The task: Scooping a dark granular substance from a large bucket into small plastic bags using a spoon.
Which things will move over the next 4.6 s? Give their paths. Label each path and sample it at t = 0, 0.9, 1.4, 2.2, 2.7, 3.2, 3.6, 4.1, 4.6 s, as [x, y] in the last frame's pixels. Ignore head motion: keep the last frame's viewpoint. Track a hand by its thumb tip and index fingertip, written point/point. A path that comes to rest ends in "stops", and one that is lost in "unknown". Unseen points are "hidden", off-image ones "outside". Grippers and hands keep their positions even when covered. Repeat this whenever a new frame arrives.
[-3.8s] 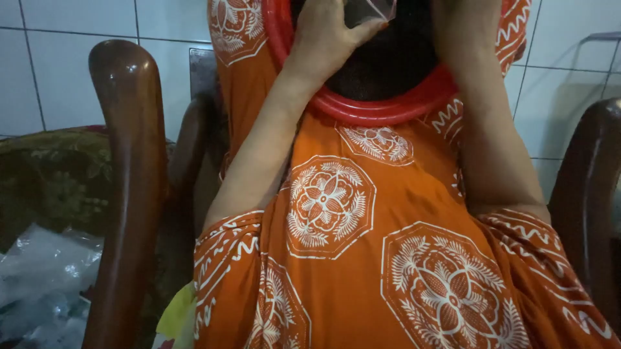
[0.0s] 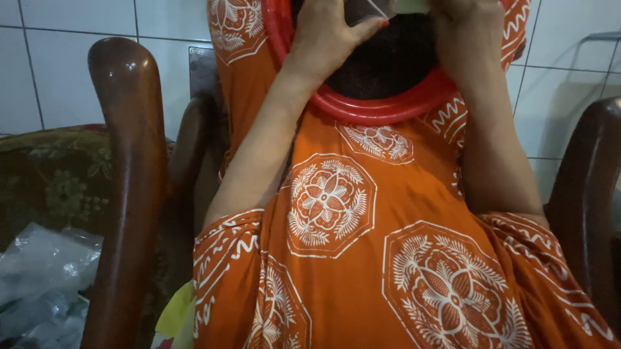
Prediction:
pale green plastic spoon: [412, 6] [411, 6] [410, 6] [409, 10] [408, 13] outside outside [414, 3] outside

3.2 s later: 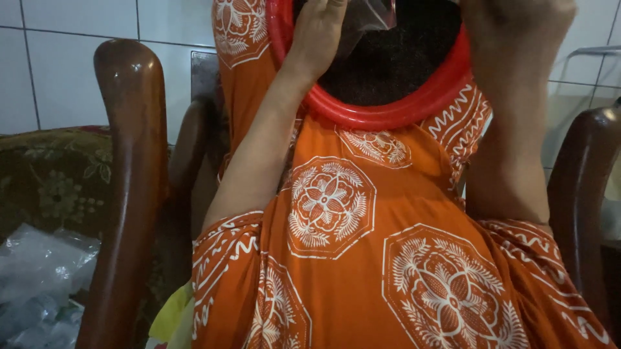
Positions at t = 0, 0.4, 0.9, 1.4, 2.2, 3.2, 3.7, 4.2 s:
pale green plastic spoon: [420, 6] outside [414, 11] outside [410, 23] [411, 14] [411, 10] outside
right hand: outside/[505, 27] outside/[472, 11] [451, 25]/[436, 12] outside [447, 34]/[433, 21] [475, 1]/outside [438, 20]/[426, 11] [490, 7]/[473, 5]

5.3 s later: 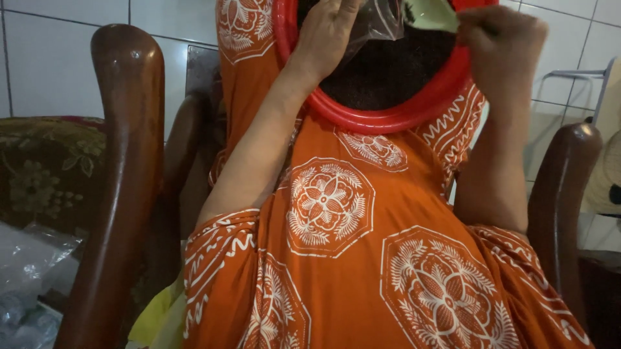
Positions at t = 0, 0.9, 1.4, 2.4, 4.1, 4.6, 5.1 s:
pale green plastic spoon: [433, 15] [411, 27] [441, 13] [413, 26] [437, 10] [415, 19] [430, 16]
left hand: outside outside/[368, 3] outside/[345, 29] outside/[366, 4] outside/[363, 6] outside [354, 1]/[363, 11]
right hand: [472, 28]/[459, 14] [435, 37]/[426, 30] [482, 31]/[479, 42] [447, 40]/[434, 26] [473, 26]/[485, 39] [440, 33]/[432, 30] [469, 23]/[452, 18]

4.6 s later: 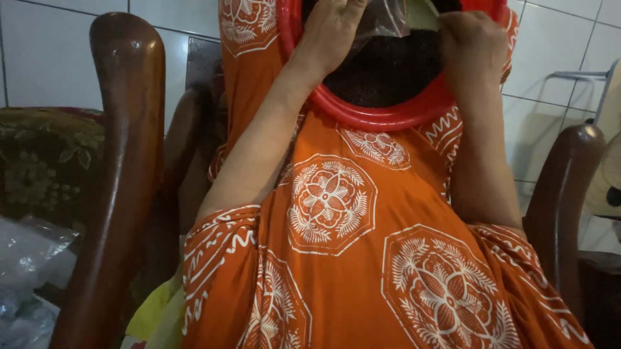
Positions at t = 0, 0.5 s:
pale green plastic spoon: [422, 15] [438, 12]
left hand: outside outside/[371, 5]
right hand: [447, 31]/[439, 26] [478, 21]/[460, 14]

